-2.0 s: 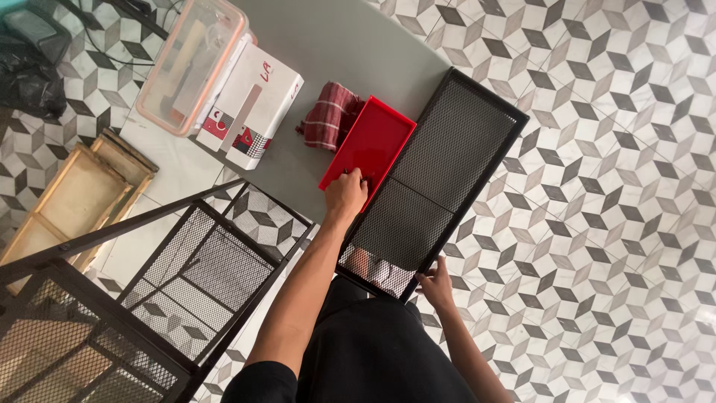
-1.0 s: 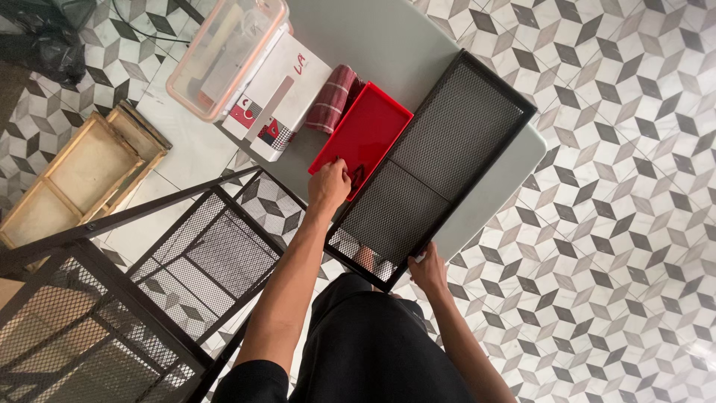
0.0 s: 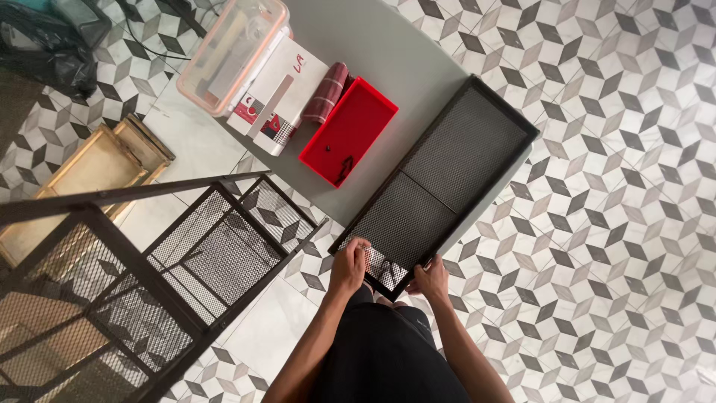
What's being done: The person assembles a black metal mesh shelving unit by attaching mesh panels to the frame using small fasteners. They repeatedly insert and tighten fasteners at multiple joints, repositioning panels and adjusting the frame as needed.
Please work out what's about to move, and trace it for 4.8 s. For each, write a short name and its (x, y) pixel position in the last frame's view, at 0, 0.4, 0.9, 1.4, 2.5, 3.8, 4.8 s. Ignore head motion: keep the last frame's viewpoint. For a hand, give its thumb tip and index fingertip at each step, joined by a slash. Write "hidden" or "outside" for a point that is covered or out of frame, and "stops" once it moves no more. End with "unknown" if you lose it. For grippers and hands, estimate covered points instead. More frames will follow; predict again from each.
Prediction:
black metal shelving frame: (129, 285) (129, 285) (129, 285) (129, 285) (91, 304) (99, 296) (95, 309)
small silver hex key: hidden hidden hidden (304, 374) (207, 315) (196, 332) (208, 320)
left hand: (358, 247)/(367, 247) (362, 284)/(368, 282) (341, 354)/(341, 348) (302, 401)/(297, 391) (177, 315)/(200, 295) (189, 301)/(219, 281) (176, 321)/(200, 299)
right hand: (419, 266)/(427, 258) (409, 278)/(414, 274) (366, 344)/(358, 342) (320, 345)/(309, 356) (218, 307)/(218, 301) (222, 350)/(207, 318) (195, 297)/(189, 302)

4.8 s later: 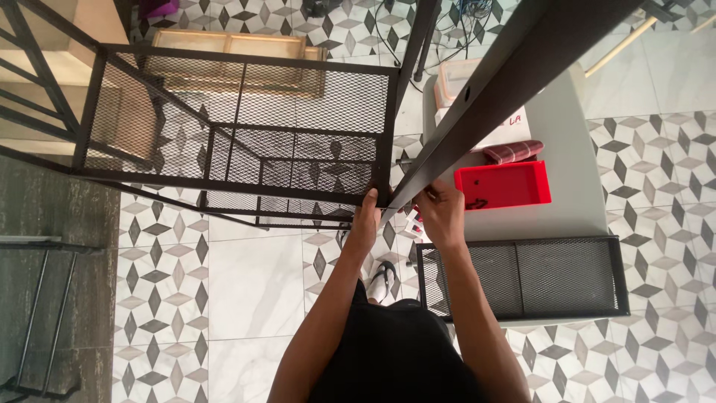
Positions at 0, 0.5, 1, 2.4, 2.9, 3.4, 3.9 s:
left hand: (374, 189)/(393, 192) (375, 186)/(393, 194) (372, 186)/(388, 187) (372, 184)/(391, 204) (372, 188)/(371, 219) (372, 186)/(384, 211) (372, 187)/(375, 215)
right hand: (417, 188)/(412, 187) (404, 235)/(400, 231) (422, 185)/(416, 191) (420, 185)/(407, 197) (428, 179)/(419, 188) (423, 210)/(411, 209) (441, 181)/(427, 190)

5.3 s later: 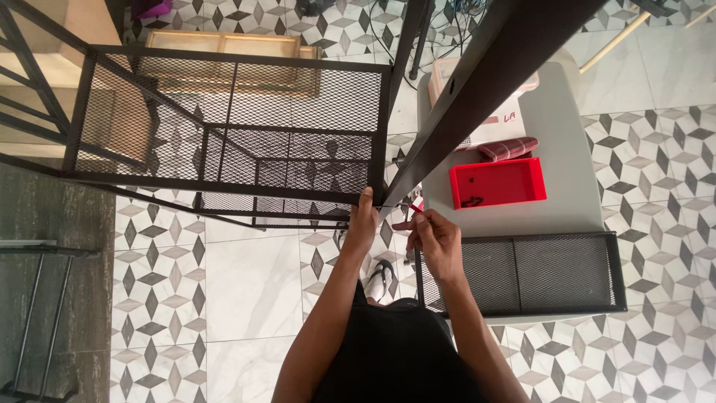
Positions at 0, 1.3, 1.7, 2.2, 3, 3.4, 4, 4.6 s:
left hand: (367, 188)/(370, 218) (368, 189)/(377, 210) (368, 185)/(388, 192) (368, 187)/(384, 204) (370, 186)/(377, 210) (373, 185)/(395, 201) (377, 182)/(383, 203) (380, 188)/(398, 191)
right hand: (421, 214)/(410, 227) (415, 217)/(401, 218) (415, 191)/(402, 202) (426, 173)/(418, 191) (420, 182)/(412, 203) (418, 189)/(411, 183) (429, 191)/(414, 195) (420, 212)/(413, 199)

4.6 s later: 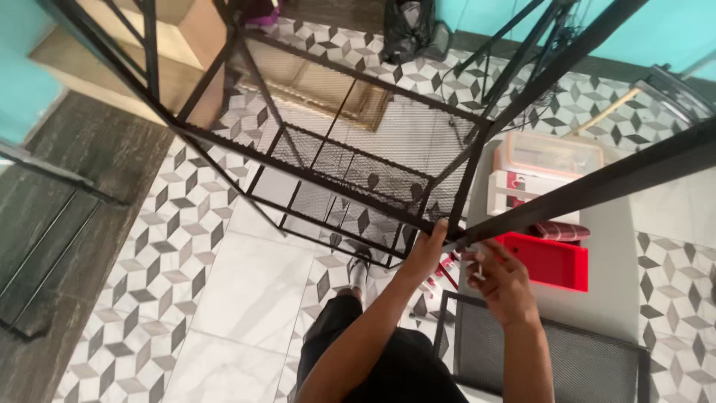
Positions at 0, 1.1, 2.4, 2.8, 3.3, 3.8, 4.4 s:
black metal shelving frame: (330, 134) (334, 131) (337, 122) (336, 120) (334, 123) (351, 117) (374, 104)
small silver hex key: (468, 251) (467, 246) (465, 238) (468, 233) (465, 235) (526, 253) (558, 260)
small black screw: hidden hidden hidden hidden hidden (504, 253) (534, 256)
left hand: (445, 223)/(459, 232) (444, 215)/(439, 244) (440, 213)/(456, 226) (435, 213)/(438, 238) (434, 216)/(446, 231) (436, 205)/(452, 219) (430, 197)/(447, 220)
right hand: (487, 254)/(480, 241) (471, 246)/(473, 245) (486, 246)/(480, 239) (486, 229)/(473, 227) (477, 235)/(475, 230) (515, 262)/(515, 259) (544, 261)/(543, 258)

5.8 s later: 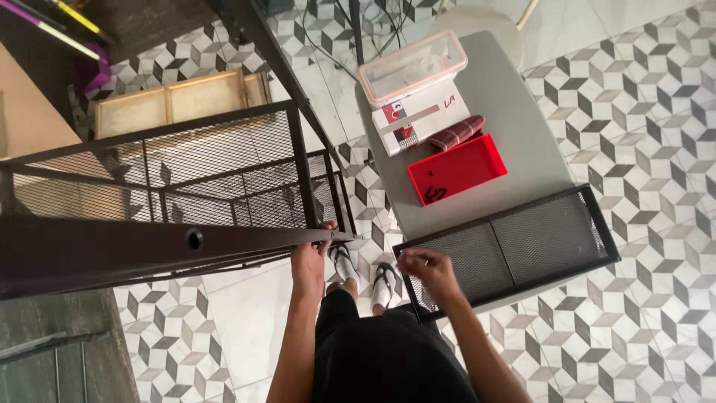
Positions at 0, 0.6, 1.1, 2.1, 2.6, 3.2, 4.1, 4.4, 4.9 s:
black metal shelving frame: (151, 190) (145, 198) (141, 189) (149, 180) (145, 195) (135, 187) (134, 179) (134, 178) (128, 180)
small silver hex key: (403, 262) (375, 219) (321, 138) hidden hidden (329, 164) (310, 145) stops
left hand: (305, 232)/(324, 230) (281, 246)/(301, 231) (298, 105)/(292, 86) (286, 99)/(289, 101) (292, 118)/(290, 115) (293, 130)/(283, 128) stops
right hand: (411, 256)/(406, 254) (385, 218)/(380, 213) (325, 128)/(323, 127) (321, 248)/(320, 242) (320, 263)/(317, 258) (343, 161)/(338, 156) (313, 134)/(308, 131) (310, 136)/(310, 135) (308, 135)/(311, 138)

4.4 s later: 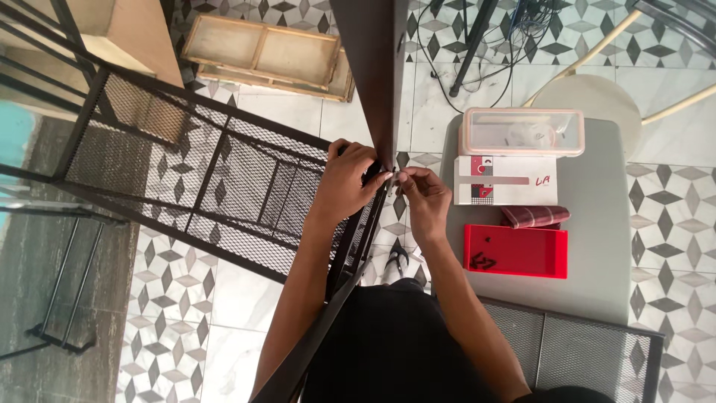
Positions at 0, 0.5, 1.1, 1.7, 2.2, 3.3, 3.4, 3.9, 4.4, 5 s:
small silver hex key: (396, 186) (394, 185) (397, 184) (410, 157) (395, 179) (397, 184) (398, 183) (404, 166) (400, 185) (403, 180)
right hand: (402, 175)/(401, 172) (400, 172)/(400, 175) (389, 194)/(395, 184) (416, 147)/(408, 138) (410, 186)/(402, 180) (397, 203)/(388, 198) (399, 201)/(391, 195) (421, 162)/(405, 158) (402, 201)/(392, 197) (411, 193)/(398, 198)

